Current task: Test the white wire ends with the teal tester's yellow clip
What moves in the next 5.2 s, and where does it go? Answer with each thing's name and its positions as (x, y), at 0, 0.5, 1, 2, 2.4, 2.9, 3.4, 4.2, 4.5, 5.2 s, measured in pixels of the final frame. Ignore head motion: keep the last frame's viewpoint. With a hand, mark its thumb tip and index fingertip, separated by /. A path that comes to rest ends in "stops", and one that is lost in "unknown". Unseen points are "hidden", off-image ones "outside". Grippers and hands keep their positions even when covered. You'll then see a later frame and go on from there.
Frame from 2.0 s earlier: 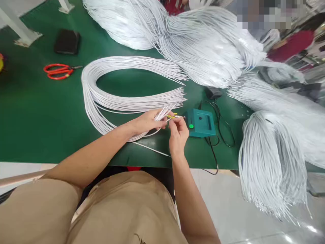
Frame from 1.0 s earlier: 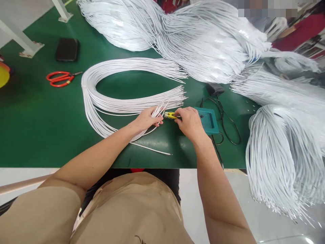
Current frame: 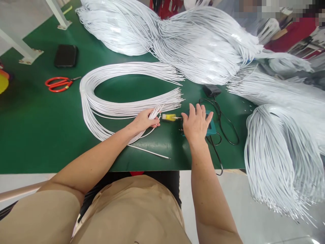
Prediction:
left hand: (161, 122)/(161, 113) (160, 122)/(161, 116) (163, 123)/(160, 119) (163, 123)/(158, 119) (161, 122)/(163, 117) (161, 123)/(167, 118) (164, 123)/(166, 116) (161, 121)/(162, 113) stops
right hand: (186, 112)/(190, 104) (146, 139)/(143, 142) (165, 113)/(166, 118) (165, 117)/(164, 113) (165, 118)/(165, 117) (165, 122)/(167, 124) (166, 117)/(162, 121) (177, 117)/(173, 119) (178, 116)/(177, 113) (177, 114)/(173, 112)

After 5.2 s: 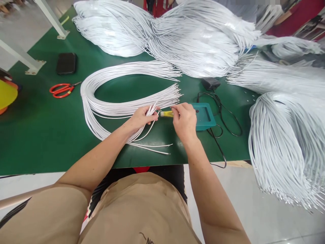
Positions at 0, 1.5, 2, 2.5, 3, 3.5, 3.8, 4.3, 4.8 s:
U-shaped bundle of white wires: (89, 106) (90, 105) (89, 104) (90, 105) (92, 107) (94, 111) (94, 103) (89, 111) (88, 127)
left hand: (160, 117)/(160, 109) (160, 114)/(160, 109) (160, 116)/(160, 111) (161, 117)/(159, 115) (160, 119)/(160, 112) (157, 125)/(158, 111) (118, 97)/(118, 96) (118, 106)/(114, 106) (161, 135)/(160, 135)
right hand: (175, 108)/(171, 107) (174, 113)/(172, 114) (176, 111)/(174, 109) (161, 119)/(159, 118) (139, 153)/(138, 153) (138, 127)/(143, 121) (141, 128)/(141, 130) (159, 122)/(159, 126) (168, 120)/(168, 119)

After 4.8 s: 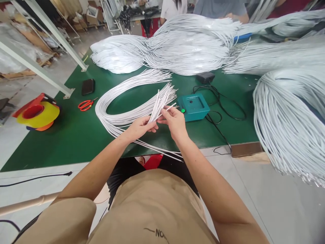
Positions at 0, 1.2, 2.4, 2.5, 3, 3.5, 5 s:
U-shaped bundle of white wires: (103, 118) (90, 124) (104, 115) stops
left hand: (158, 122)/(158, 124) (153, 127)/(141, 128) (159, 118)/(155, 117) (159, 117)/(157, 112) (157, 117)/(157, 109) (156, 117)/(156, 111) (159, 113)/(159, 107)
right hand: (160, 108)/(162, 109) (152, 115)/(157, 118) (158, 110)/(158, 111) (158, 111)/(159, 111) (159, 115)/(159, 116) (156, 110)/(155, 110) (169, 107)/(169, 107)

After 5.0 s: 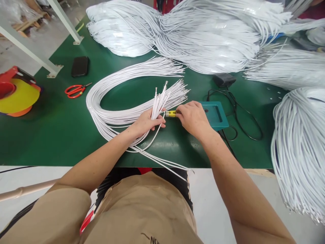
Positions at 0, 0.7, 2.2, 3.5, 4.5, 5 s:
left hand: (166, 120)/(165, 110) (167, 121)/(166, 111) (164, 120)/(161, 119) (163, 121)/(157, 120) (165, 125)/(162, 122) (164, 125)/(168, 117)
right hand: (178, 113)/(177, 112) (181, 113)/(180, 111) (158, 111)/(162, 116) (162, 116)/(163, 112) (165, 117)/(163, 114) (168, 117)/(169, 119)

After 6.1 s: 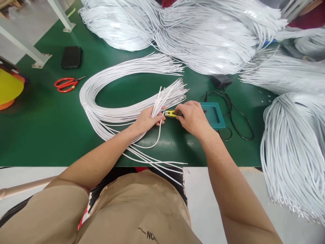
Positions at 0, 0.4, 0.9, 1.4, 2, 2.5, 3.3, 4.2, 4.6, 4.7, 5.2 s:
left hand: (164, 117)/(165, 109) (164, 118)/(165, 111) (164, 118)/(163, 111) (164, 119)/(163, 113) (163, 117)/(164, 115) (165, 122)/(160, 118) (166, 124)/(160, 119) (166, 123)/(167, 113) stops
right hand: (179, 115)/(175, 114) (180, 112)/(175, 114) (190, 108)/(191, 99) (147, 143)/(146, 147) (156, 129)/(158, 137) (161, 114)/(164, 119) (167, 115)/(172, 122) (167, 114)/(166, 115) (170, 114)/(167, 118) (174, 109)/(167, 114) (167, 117)/(165, 121)

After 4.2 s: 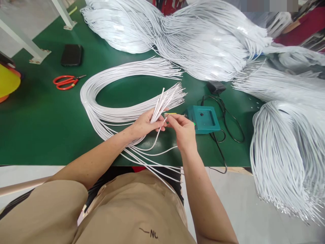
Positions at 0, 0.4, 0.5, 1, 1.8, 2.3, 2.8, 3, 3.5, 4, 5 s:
left hand: (167, 124)/(167, 114) (165, 122)/(169, 112) (165, 123)/(170, 113) (165, 123)/(168, 114) (166, 120)/(165, 112) (166, 120)/(165, 111) (166, 122)/(164, 114) (164, 120)/(162, 112) (164, 116)/(160, 119) (165, 120)/(164, 119) (164, 121)/(157, 118)
right hand: (169, 115)/(167, 116) (171, 115)/(167, 120) (175, 111)/(168, 115) (168, 118)/(165, 122) (175, 115)/(173, 114) (180, 115)/(177, 117) (187, 110)/(188, 102) (188, 110)/(189, 101) (148, 144)/(145, 148) (155, 137)/(157, 146) (165, 110)/(165, 112)

